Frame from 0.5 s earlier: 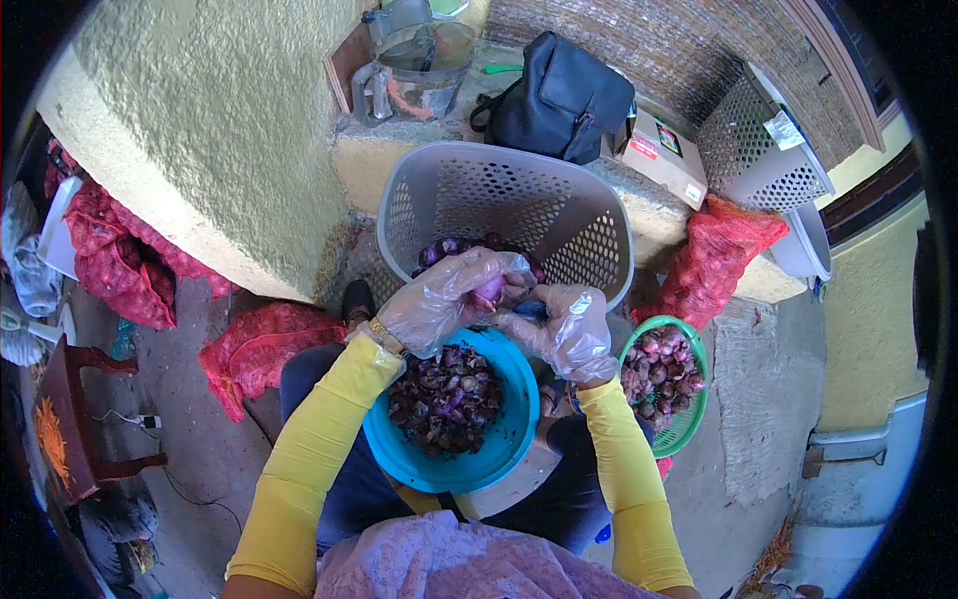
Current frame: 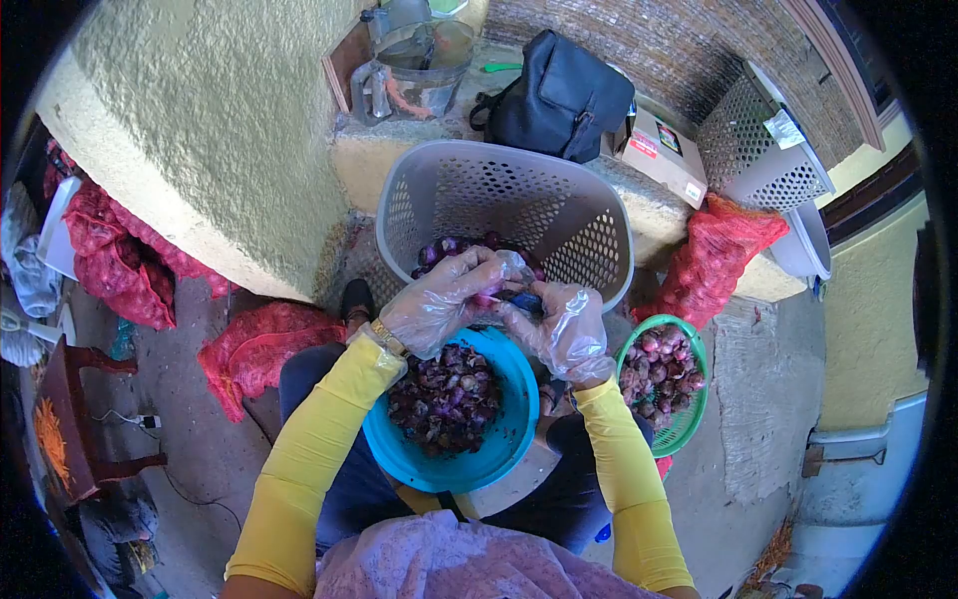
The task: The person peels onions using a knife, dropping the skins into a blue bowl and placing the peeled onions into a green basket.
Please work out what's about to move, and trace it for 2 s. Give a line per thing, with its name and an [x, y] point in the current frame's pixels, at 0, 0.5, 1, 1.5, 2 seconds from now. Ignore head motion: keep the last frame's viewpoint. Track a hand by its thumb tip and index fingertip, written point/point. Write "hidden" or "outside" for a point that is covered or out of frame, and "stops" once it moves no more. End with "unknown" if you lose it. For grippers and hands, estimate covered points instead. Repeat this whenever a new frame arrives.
red onion: [485, 294] [484, 299] [470, 281] [487, 274] [496, 297]
small knife with dark blue handle: [516, 299] [513, 310] [494, 342] [508, 319] [526, 297]
left hand: [495, 262]/[515, 266] [502, 265]/[512, 278] [470, 243]/[492, 258] [476, 245]/[501, 245] [503, 272]/[520, 268]
right hand: [495, 313]/[516, 290] [492, 323]/[519, 306] [482, 363]/[515, 336] [490, 344]/[517, 312] [500, 318]/[535, 299]

